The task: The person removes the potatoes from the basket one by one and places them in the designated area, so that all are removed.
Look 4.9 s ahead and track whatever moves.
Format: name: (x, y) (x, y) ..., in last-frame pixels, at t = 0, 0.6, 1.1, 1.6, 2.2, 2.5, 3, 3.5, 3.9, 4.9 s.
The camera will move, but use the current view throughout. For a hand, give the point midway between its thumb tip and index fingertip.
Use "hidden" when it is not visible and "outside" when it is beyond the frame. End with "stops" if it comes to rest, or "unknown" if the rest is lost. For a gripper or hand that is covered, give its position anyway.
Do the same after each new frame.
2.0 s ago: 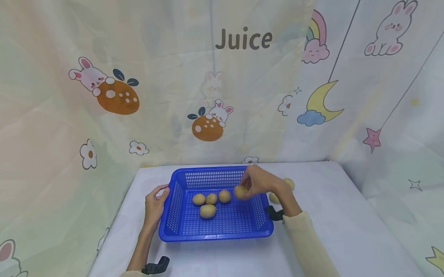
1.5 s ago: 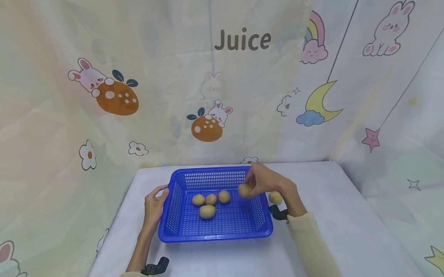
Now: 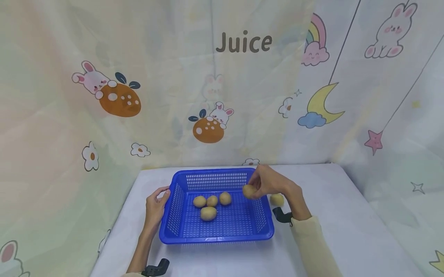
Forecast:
brownish-yellow potato: (250, 192) (251, 192) (254, 190) (260, 189) (270, 189) (275, 190) (282, 193) (290, 197) (294, 199) (296, 199)
right hand: (250, 195) (252, 195) (256, 193) (261, 192) (272, 192) (278, 193) (284, 195) (292, 199) (298, 202) (302, 203)

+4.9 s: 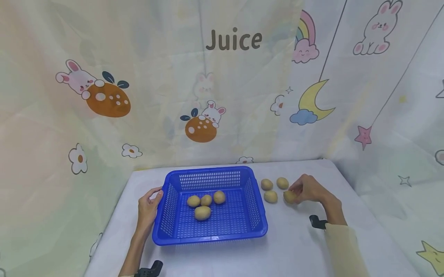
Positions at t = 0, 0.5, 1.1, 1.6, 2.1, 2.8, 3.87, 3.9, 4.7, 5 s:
right hand: (295, 199) (294, 198) (292, 199) (292, 199) (292, 198) (294, 196) (288, 183) (287, 182) (261, 176) (247, 177)

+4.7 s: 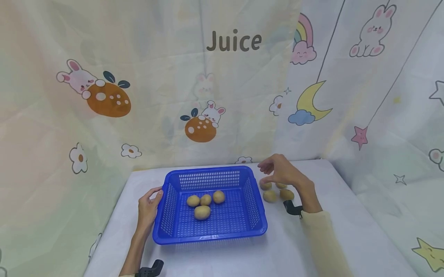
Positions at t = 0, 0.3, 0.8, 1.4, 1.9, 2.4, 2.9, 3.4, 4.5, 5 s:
right hand: (260, 175) (247, 176) (230, 182) (222, 187) (220, 191) (219, 195) (219, 198) (219, 200) (219, 198) (221, 194)

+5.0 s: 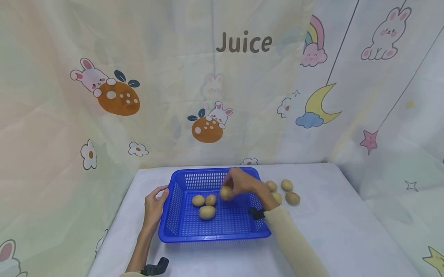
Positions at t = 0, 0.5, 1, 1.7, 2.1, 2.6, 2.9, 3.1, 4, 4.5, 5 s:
round yellow potato: (226, 193) (233, 187) (246, 184) (266, 187) (274, 191) (278, 201) (279, 206) (279, 209) (280, 214) stops
right hand: (226, 195) (232, 190) (245, 186) (267, 188) (275, 194) (280, 204) (281, 210) (282, 211) (283, 216) stops

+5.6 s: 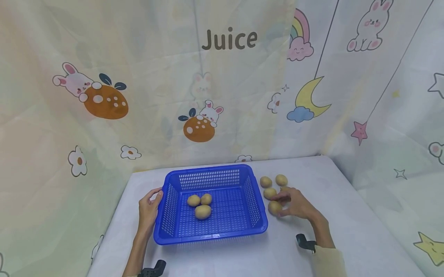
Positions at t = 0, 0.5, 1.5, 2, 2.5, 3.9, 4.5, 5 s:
right hand: (277, 209) (278, 205) (265, 174) (244, 167) (225, 169) (208, 188) (207, 196) (207, 199)

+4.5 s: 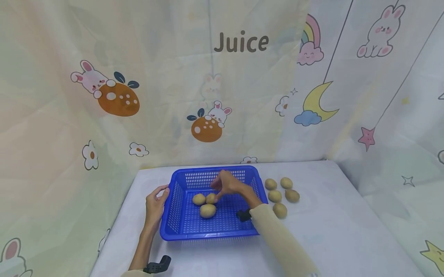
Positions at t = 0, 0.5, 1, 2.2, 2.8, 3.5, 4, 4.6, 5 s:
small yellow potato: (212, 199) (212, 199) (211, 198) (213, 192) (220, 187) (240, 183) (253, 183) (264, 185) (273, 187)
right hand: (213, 195) (213, 198) (212, 199) (214, 193) (221, 189) (242, 184) (255, 184) (267, 186) (275, 190)

